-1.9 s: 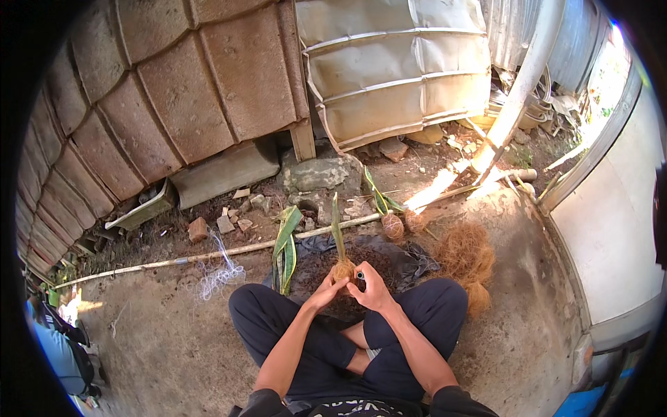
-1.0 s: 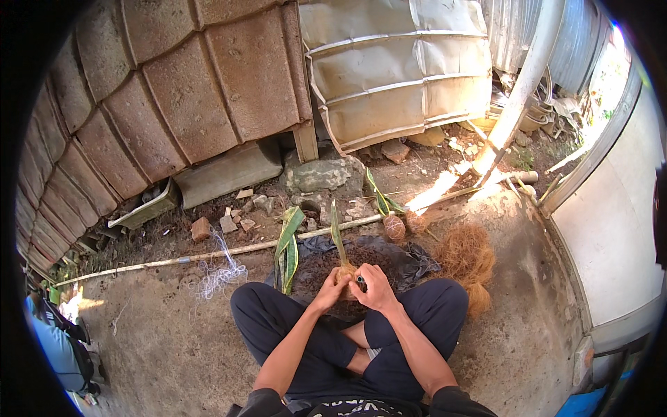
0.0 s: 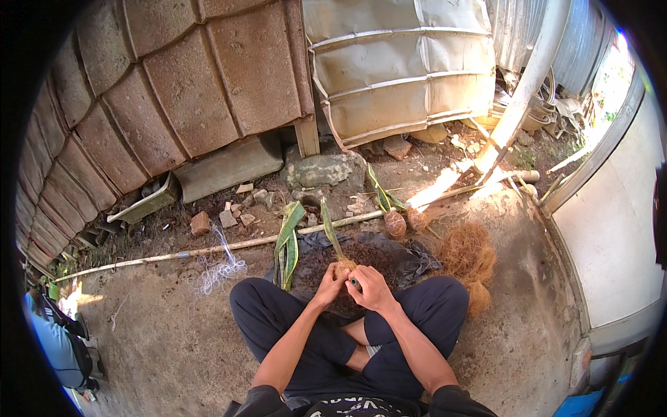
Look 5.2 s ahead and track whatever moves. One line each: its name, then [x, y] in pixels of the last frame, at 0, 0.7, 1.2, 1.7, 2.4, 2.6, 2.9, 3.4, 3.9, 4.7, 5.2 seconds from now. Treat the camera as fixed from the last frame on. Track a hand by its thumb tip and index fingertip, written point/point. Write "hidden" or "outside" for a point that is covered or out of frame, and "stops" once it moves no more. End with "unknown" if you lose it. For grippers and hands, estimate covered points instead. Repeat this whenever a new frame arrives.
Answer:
snake plant with coir-wrapped root ball: [344, 266] [345, 266] [342, 264] [331, 260] [335, 263] [336, 267] [344, 280] [351, 286] [348, 283] [340, 274] [347, 272]
small dark green lighter: [355, 284] [354, 285] [348, 289] [350, 287] [362, 282] [362, 280] [364, 276] [369, 265] [364, 272] [353, 278] [361, 273]
left hand: [347, 269]/[345, 264] [346, 269]/[343, 265] [337, 262]/[338, 262] [315, 255]/[336, 254] [318, 254]/[339, 252] [320, 256]/[341, 255] [336, 266]/[351, 270] [347, 276]/[350, 273] [348, 275]/[349, 273] [342, 271]/[341, 269] [341, 275]/[338, 266]
right hand: [348, 282]/[354, 279] [347, 285]/[352, 280] [341, 291]/[346, 285] [341, 289]/[344, 284] [358, 266]/[361, 275] [359, 265]/[360, 274] [362, 261]/[362, 270] [362, 259]/[360, 268] [355, 269]/[358, 270] [347, 279]/[353, 274] [344, 282]/[359, 272]

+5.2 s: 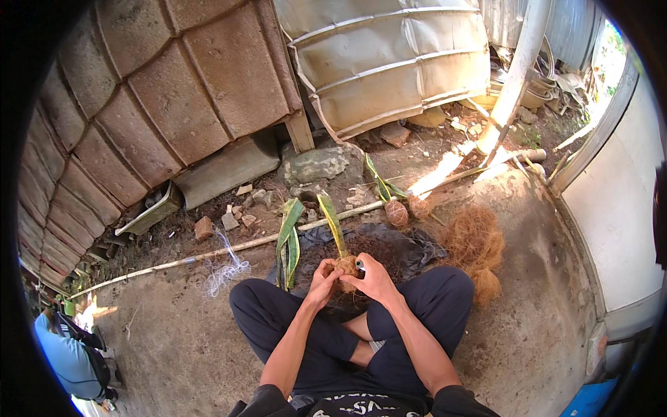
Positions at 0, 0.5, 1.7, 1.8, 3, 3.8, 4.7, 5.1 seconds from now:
snake plant with coir-wrapped root ball: [347, 267] [346, 270] [331, 263] [332, 264] [334, 260] [343, 271] [352, 277] [352, 277]
small dark green lighter: [361, 267] [362, 269] [348, 289] [348, 290] [358, 284] [365, 277] [371, 265] [374, 259]
left hand: [342, 269]/[339, 261] [343, 269]/[349, 264] [318, 256]/[329, 254] [317, 257]/[329, 255] [318, 253]/[338, 249] [331, 257]/[351, 260] [345, 263]/[357, 268] [348, 268]/[356, 265]
right hand: [344, 277]/[359, 265] [344, 278]/[356, 269] [338, 292]/[345, 285] [338, 294]/[345, 286] [353, 271]/[359, 281] [363, 264]/[362, 270] [368, 256]/[369, 266] [367, 256]/[368, 266]

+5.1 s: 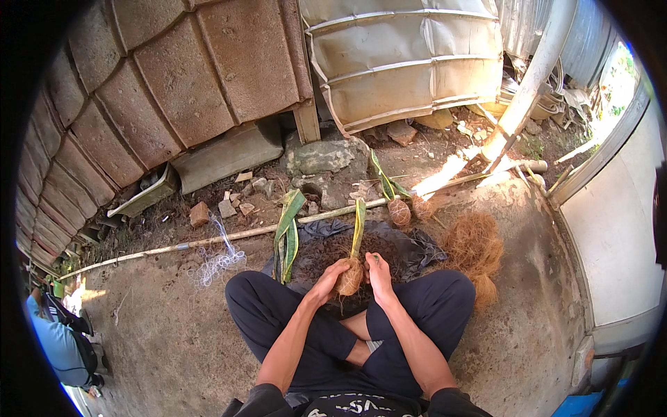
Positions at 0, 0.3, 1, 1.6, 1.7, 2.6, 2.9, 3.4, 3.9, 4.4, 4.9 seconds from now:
small dark green lighter: [375, 257] [372, 260] [367, 263] [364, 266] [364, 266] [369, 261] [364, 265] [363, 267] [369, 268] stops
right hand: [368, 254]/[369, 264] [364, 254]/[362, 261] [352, 263]/[356, 261] [349, 266]/[351, 262] [349, 267]/[351, 262] [357, 258]/[355, 259] [351, 264]/[349, 260] [350, 267]/[351, 261] [361, 257]/[360, 259] [372, 251]/[369, 255] [373, 253]/[366, 251]

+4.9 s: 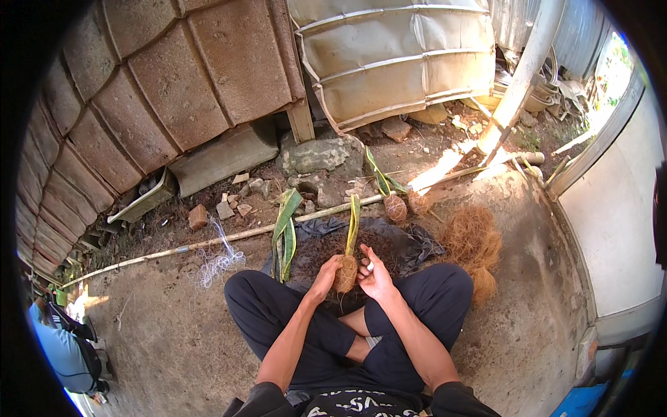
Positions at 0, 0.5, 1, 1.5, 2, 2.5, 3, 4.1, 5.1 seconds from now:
snake plant with coir-wrapped root ball: [347, 270] [348, 268] [346, 271] [344, 270] [338, 260] [336, 255] [330, 253] [333, 257] [335, 260]
small dark green lighter: [370, 266] [372, 252] [362, 260] [359, 261] [351, 266] [343, 272] [342, 275] [354, 280] [361, 260]
left hand: [339, 265]/[348, 258] [345, 263]/[348, 256] [349, 264]/[349, 259] [344, 259]/[350, 260] [335, 254]/[338, 251] [325, 250]/[329, 249] [328, 251]/[324, 246] [316, 248]/[335, 244] [327, 251]/[338, 250]
right hand: [370, 249]/[363, 247] [364, 249]/[359, 252] [352, 255]/[351, 260] [349, 258]/[351, 256] [343, 264]/[347, 260] [337, 274]/[340, 269] [335, 277]/[339, 272] [350, 260]/[351, 268] [352, 256]/[354, 256]

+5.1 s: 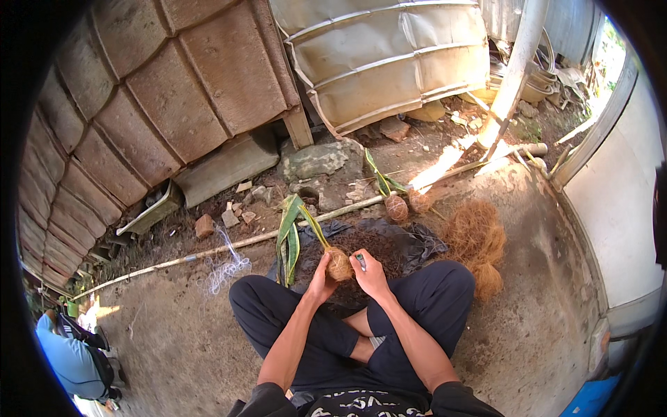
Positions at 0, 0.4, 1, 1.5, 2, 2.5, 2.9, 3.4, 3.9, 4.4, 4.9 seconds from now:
snake plant with coir-wrapped root ball: [337, 263] [344, 260] [349, 264] [347, 262] [343, 265] [343, 264] [349, 267] [347, 265] [350, 265] [345, 264] [351, 263]
left hand: [328, 254]/[339, 252] [342, 260]/[339, 250] [337, 258]/[349, 254] [342, 258]/[343, 252] [343, 262]/[345, 256] [349, 262]/[349, 257] [348, 260]/[351, 258] [341, 256]/[348, 255] [338, 253]/[355, 258] [343, 253]/[353, 254] [348, 257]/[351, 256]
right hand: [352, 258]/[355, 258] [355, 257]/[359, 259] [347, 267]/[358, 262] [352, 263]/[360, 260] [351, 266]/[356, 260] [351, 266]/[355, 262] [356, 262]/[361, 259] [346, 272]/[354, 265] stops

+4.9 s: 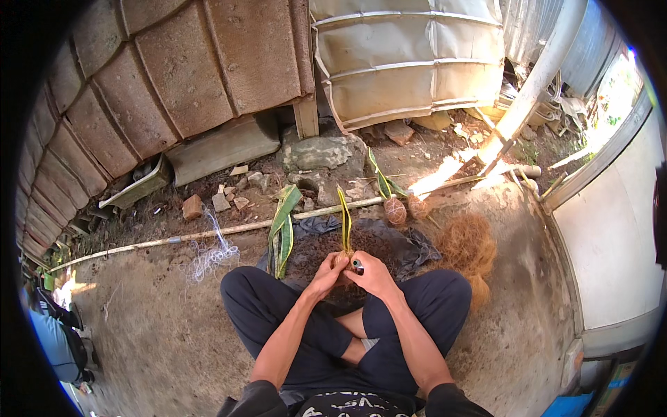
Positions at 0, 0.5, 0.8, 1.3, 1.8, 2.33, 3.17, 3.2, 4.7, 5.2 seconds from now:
snake plant with coir-wrapped root ball: [348, 263] [339, 256] [334, 254] [336, 251] [335, 252] [336, 249] [343, 269] [343, 269] [346, 261] [350, 265]
small dark green lighter: [357, 266] [344, 277] [344, 284] [353, 282] hidden hidden [365, 259] [366, 258] [362, 262] [367, 260]
left hand: [345, 257]/[347, 255] [340, 254]/[337, 249] [333, 249]/[331, 246] [331, 248]/[332, 243] [329, 248]/[335, 245] [318, 245]/[338, 241] [335, 256]/[346, 257] [335, 256]/[346, 256] [352, 272]/[339, 249] [359, 274]/[341, 239]
right hand: [347, 272]/[354, 262] [338, 279]/[345, 272] [335, 285]/[343, 280] [342, 287]/[350, 284] [348, 279]/[352, 283] [362, 266]/[367, 273] [360, 258]/[361, 266] [360, 257]/[361, 266] [347, 261]/[355, 262] [356, 261]/[356, 261]

